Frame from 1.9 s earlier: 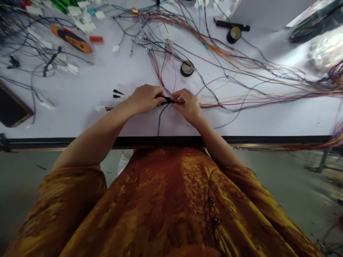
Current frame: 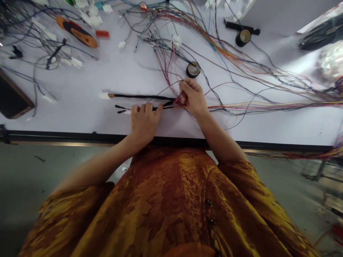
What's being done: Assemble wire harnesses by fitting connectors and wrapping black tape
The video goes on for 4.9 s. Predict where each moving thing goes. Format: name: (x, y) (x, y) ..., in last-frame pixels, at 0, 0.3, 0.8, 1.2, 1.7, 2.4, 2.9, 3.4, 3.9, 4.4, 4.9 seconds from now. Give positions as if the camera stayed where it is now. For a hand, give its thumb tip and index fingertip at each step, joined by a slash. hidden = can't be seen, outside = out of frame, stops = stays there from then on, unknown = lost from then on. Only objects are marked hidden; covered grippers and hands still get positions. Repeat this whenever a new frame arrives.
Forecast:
pink wire with white connector: (176, 60) (176, 60) (177, 60) (191, 66) (132, 62) (133, 81) (133, 81) (134, 90) (154, 25) (198, 135) (191, 136)
left hand: (156, 114)/(163, 105) (166, 113)/(171, 105) (173, 104)/(170, 104) (173, 101)/(171, 103) (167, 98)/(168, 98) (168, 95)/(167, 98) (172, 104)/(171, 102) (165, 98)/(166, 88) (168, 97)/(171, 98) stops
right hand: (178, 78)/(180, 87) (200, 61)/(191, 86) (177, 69)/(177, 70) (191, 69)/(191, 74) (149, 33)/(151, 29) (207, 48)/(195, 63) (141, 58)/(146, 66) (153, 91)/(155, 89) (144, 45)/(140, 46) (234, 181)/(208, 157) (214, 174)/(218, 178)

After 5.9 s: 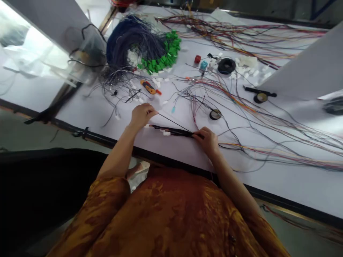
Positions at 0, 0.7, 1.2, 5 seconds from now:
multicolored wire harness with black taped branches: (192, 134) (198, 137) stops
left hand: (158, 111)/(154, 114) (194, 139)/(197, 135) (194, 138)/(194, 137) (139, 137)/(117, 117)
right hand: (194, 134)/(193, 134) (195, 136)/(194, 133) (225, 132)/(221, 129) unknown

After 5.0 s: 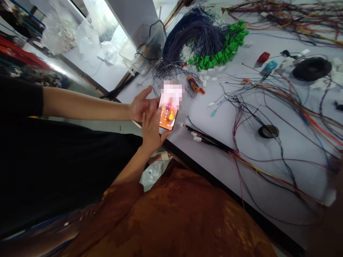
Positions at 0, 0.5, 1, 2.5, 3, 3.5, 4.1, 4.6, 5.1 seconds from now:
orange wire with orange connector: (305, 111) (326, 119) outside outside outside (276, 165) (287, 158) (301, 159) (294, 159)
left hand: (172, 133)/(161, 110) (256, 156)/(263, 148) (298, 122)/(309, 113) (266, 70)/(255, 86) (217, 120)/(213, 120) (203, 134)/(205, 137) (204, 149)/(203, 152) (205, 148)/(202, 152) (197, 132)/(197, 136)

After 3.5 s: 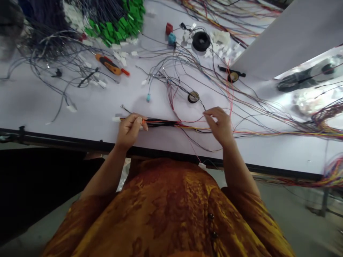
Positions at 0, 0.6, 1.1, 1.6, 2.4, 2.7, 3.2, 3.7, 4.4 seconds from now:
orange wire with orange connector: (204, 120) (205, 111) (210, 109) (205, 110) (197, 112) (197, 113) (197, 112) (199, 113) (188, 122)
left hand: (141, 118)/(146, 121) (151, 133)/(153, 136) (152, 131)/(152, 136) (133, 119)/(137, 123) (129, 123)/(132, 121) (127, 123)/(131, 124) (130, 126)/(133, 126) (132, 127)/(134, 125) (111, 113)/(116, 115)
right hand: (209, 115)/(205, 115) (175, 115)/(175, 117) (177, 101)/(179, 108) (140, 103)/(135, 101) (140, 122)/(142, 125) (140, 122)/(143, 125) (139, 124)/(142, 128) (137, 125)/(140, 131) (194, 101)/(191, 101)

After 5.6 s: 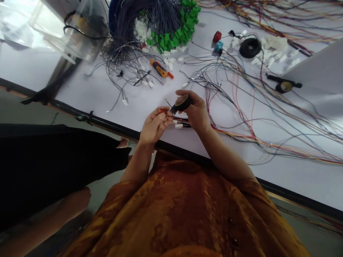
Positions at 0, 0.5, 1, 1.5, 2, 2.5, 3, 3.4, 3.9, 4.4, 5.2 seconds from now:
multicolored wire harness with black taped branches: (213, 129) (213, 129) (213, 129) (213, 129) (213, 129) (213, 129) (213, 129) (213, 129) (213, 129) (213, 129) (205, 128)
small black tape roll: (182, 103) (177, 104) (182, 98) (173, 109) (174, 115) (191, 111) (183, 119) (195, 117) (200, 113) (195, 121) (203, 112)
orange wire with orange connector: (228, 126) (227, 126) (228, 126) (228, 126) (230, 129) (230, 129) (230, 129) (231, 129) (232, 128) (228, 127) (237, 127)
left hand: (167, 111)/(169, 110) (162, 104)/(165, 108) (163, 102)/(167, 107) (162, 101)/(165, 105) (160, 100)/(161, 106) (158, 106)/(160, 108) (174, 104)/(177, 111) (172, 106)/(177, 113) (176, 110)/(181, 113) (188, 109)/(187, 114) (196, 118)/(191, 118)
right hand: (177, 96)/(176, 94) (170, 98)/(174, 99) (174, 89)/(177, 92) (171, 125)/(165, 128) (179, 127)/(175, 122) (192, 109)/(191, 104) (185, 129)/(182, 121) (194, 118)/(192, 112) (204, 111)/(202, 106) (196, 135)/(193, 130) (207, 109)/(208, 108)

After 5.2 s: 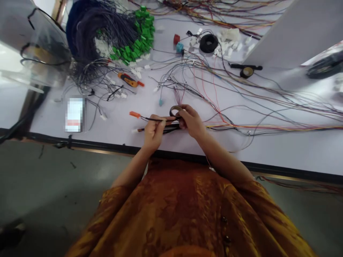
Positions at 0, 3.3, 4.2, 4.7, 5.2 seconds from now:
multicolored wire harness with black taped branches: (181, 126) (191, 121) stops
small black tape roll: (176, 111) (162, 105) hidden hidden hidden
blue wire with blue connector: hidden (275, 37) (309, 27) (334, 20) (325, 22)
left hand: (165, 120)/(163, 121) (171, 79)/(172, 73) (203, 77)/(208, 76) (201, 93)/(203, 84) (198, 62)/(200, 52)
right hand: (177, 109)/(179, 107) (323, 5)/(294, 19) unknown

